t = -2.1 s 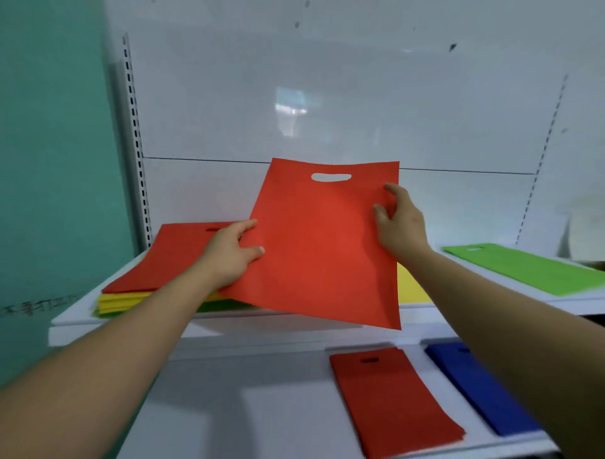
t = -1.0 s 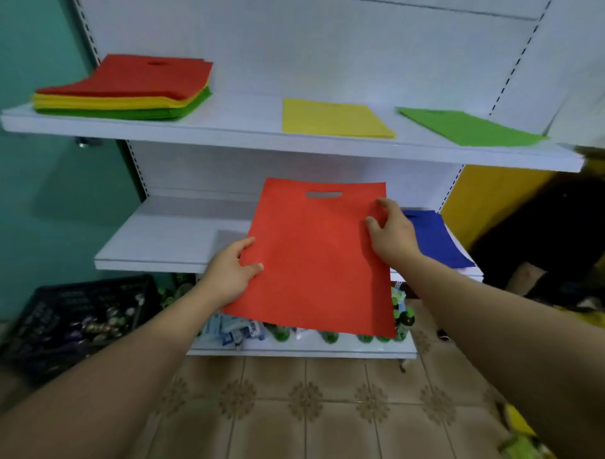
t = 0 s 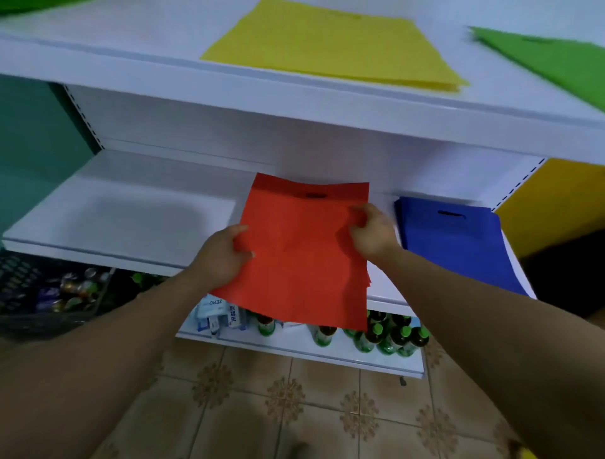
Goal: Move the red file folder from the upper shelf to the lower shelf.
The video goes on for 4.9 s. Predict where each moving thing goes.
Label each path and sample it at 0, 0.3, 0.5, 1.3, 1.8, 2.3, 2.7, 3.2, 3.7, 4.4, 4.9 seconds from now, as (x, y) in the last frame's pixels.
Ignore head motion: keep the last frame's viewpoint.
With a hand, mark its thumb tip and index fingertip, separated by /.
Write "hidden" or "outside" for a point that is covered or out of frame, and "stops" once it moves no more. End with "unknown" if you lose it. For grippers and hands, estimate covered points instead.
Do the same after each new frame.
red flat bag with cut-out handle: (302, 249) (307, 241) (311, 238) (316, 226) stops
red flat bag with cut-out handle: outside outside outside outside outside outside outside outside outside outside (321, 18)
left hand: (252, 252)/(246, 224) (263, 241)/(257, 218) (274, 244)/(270, 226) (278, 266)/(272, 233) (219, 276)/(222, 217) outside outside outside outside outside (143, 1)/outside
right hand: (355, 226)/(352, 207) (350, 221)/(353, 211) (337, 223)/(355, 205) (341, 225)/(356, 217) (315, 217)/(346, 190) outside outside outside outside outside outside

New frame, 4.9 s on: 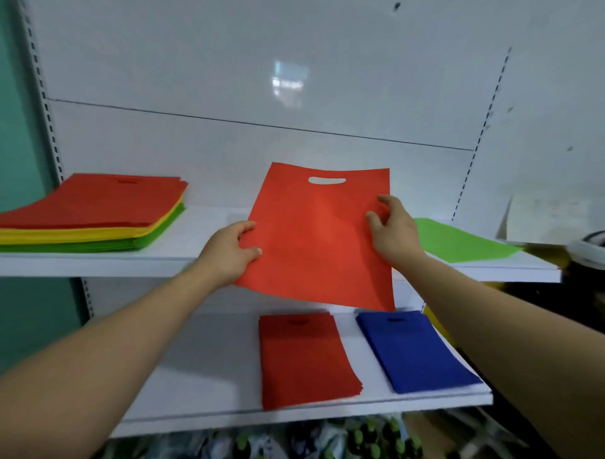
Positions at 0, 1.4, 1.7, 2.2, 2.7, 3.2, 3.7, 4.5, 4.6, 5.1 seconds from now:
red flat bag with cut-out handle: (320, 237) (320, 386) (308, 368) (303, 363) (296, 369) (301, 351) stops
left hand: (260, 247)/(254, 218) (285, 431)/(267, 394) (272, 393)/(259, 367) (288, 368)/(276, 349) (298, 414)/(279, 371) (296, 398)/(280, 366) (272, 398)/(252, 347) (155, 264)/(138, 223) (143, 247)/(123, 210) (85, 218)/(60, 198)
right hand: (370, 211)/(379, 194) (377, 360)/(378, 343) (352, 342)/(353, 330) (340, 334)/(343, 329) (331, 358)/(335, 346) (336, 352)/(345, 340) (341, 328)/(351, 302) (228, 192)/(242, 175) (217, 184)/(231, 169) (161, 188)/(177, 178)

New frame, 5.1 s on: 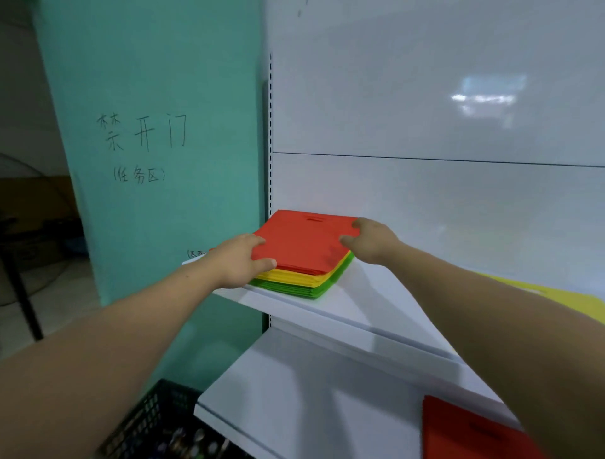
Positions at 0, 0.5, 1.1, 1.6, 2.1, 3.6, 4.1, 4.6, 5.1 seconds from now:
red flat bag with cut-out handle: (302, 240) (297, 242) (302, 242) (384, 237) (471, 385) outside outside outside outside
left hand: (276, 260)/(263, 237) (269, 253)/(263, 243) (273, 257)/(262, 239) (315, 252)/(313, 231) (372, 381)/(389, 350) outside outside outside outside
right hand: (340, 234)/(356, 223) (329, 243)/(351, 239) (351, 235)/(353, 216) (464, 216)/(472, 187) outside outside outside outside outside

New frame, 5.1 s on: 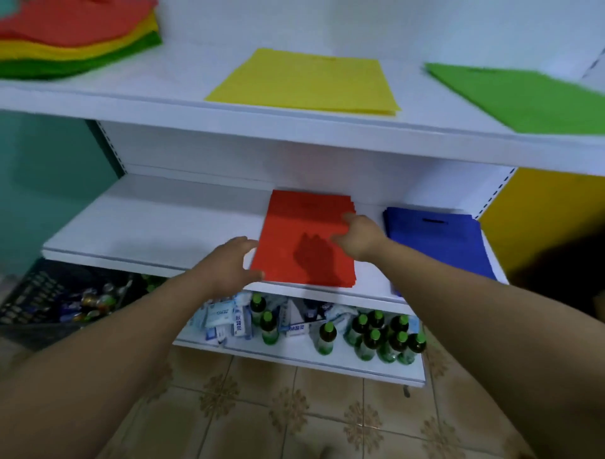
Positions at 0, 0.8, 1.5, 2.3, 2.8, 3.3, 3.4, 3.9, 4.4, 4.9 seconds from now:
red flat bag with cut-out handle: (76, 19) (76, 19) (101, 45) (129, 35) (213, 24) (351, 137) (367, 166) (350, 273) (306, 285) (307, 278)
left hand: (266, 272)/(258, 236) outside outside outside/(0, 15) outside (192, 122)/(194, 59) (225, 166)/(229, 105) (242, 320)/(241, 260) (213, 311)/(214, 273) (237, 275)/(234, 247)
right hand: (331, 234)/(346, 215) (68, 57)/(108, 16) (93, 17)/(124, 14) outside outside (412, 68)/(465, 22) (455, 117)/(503, 76) (446, 293)/(473, 259) (348, 273)/(366, 251) (333, 245)/(344, 234)

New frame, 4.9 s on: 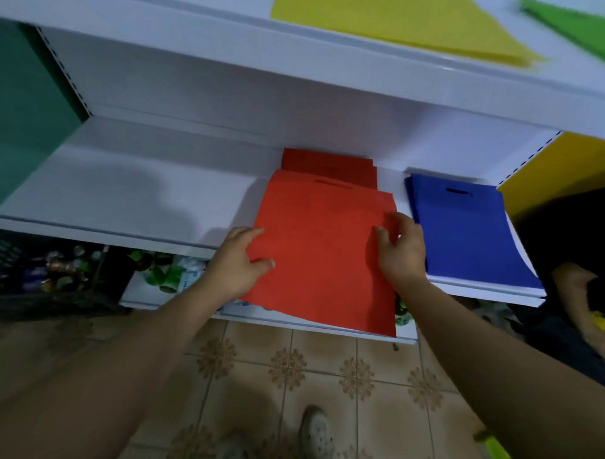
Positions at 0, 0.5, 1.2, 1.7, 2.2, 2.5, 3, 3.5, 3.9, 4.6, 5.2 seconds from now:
red flat bag with cut-out handle: (323, 251) (324, 221) (320, 214) (322, 194) stops
red flat bag with cut-out handle: outside outside outside outside outside outside outside outside outside outside (488, 178)
left hand: (270, 259)/(262, 224) (305, 229)/(286, 197) (312, 259)/(292, 222) (268, 273)/(247, 205) outside outside outside outside outside outside (397, 216)/(392, 125)
right hand: (381, 225)/(390, 211) (372, 199)/(383, 186) (362, 221)/(373, 202) (336, 196)/(356, 160) outside outside outside outside outside unknown

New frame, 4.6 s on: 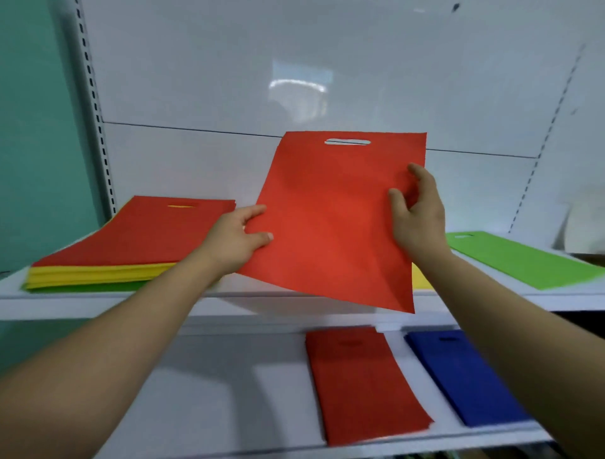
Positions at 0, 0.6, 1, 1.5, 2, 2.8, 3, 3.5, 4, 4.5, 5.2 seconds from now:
red flat bag with cut-out handle: (336, 218) (487, 348) (487, 436) (415, 437) (365, 398) (349, 387) (349, 374) stops
red flat bag with cut-out handle: (147, 231) (147, 231) (147, 231) (147, 231) (147, 231) (147, 231) (147, 231) (147, 231) (147, 231) (147, 231) (182, 235)
left hand: (272, 235)/(267, 205) (455, 388)/(428, 337) outside/(440, 445) outside/(372, 438) (349, 416)/(334, 389) (364, 442)/(338, 402) (373, 433)/(351, 399) (384, 441)/(352, 390) (295, 406)/(262, 346) (182, 306)/(159, 267) (135, 242)/(127, 251)
right hand: (394, 188)/(409, 163) (580, 323)/(583, 293) (580, 421)/(574, 388) (480, 409)/(475, 384) (405, 378)/(403, 359) (389, 381)/(391, 365) (397, 378)/(400, 366) (417, 370)/(417, 340) (341, 311)/(344, 278) (223, 243)/(235, 227) (214, 234)/(226, 227)

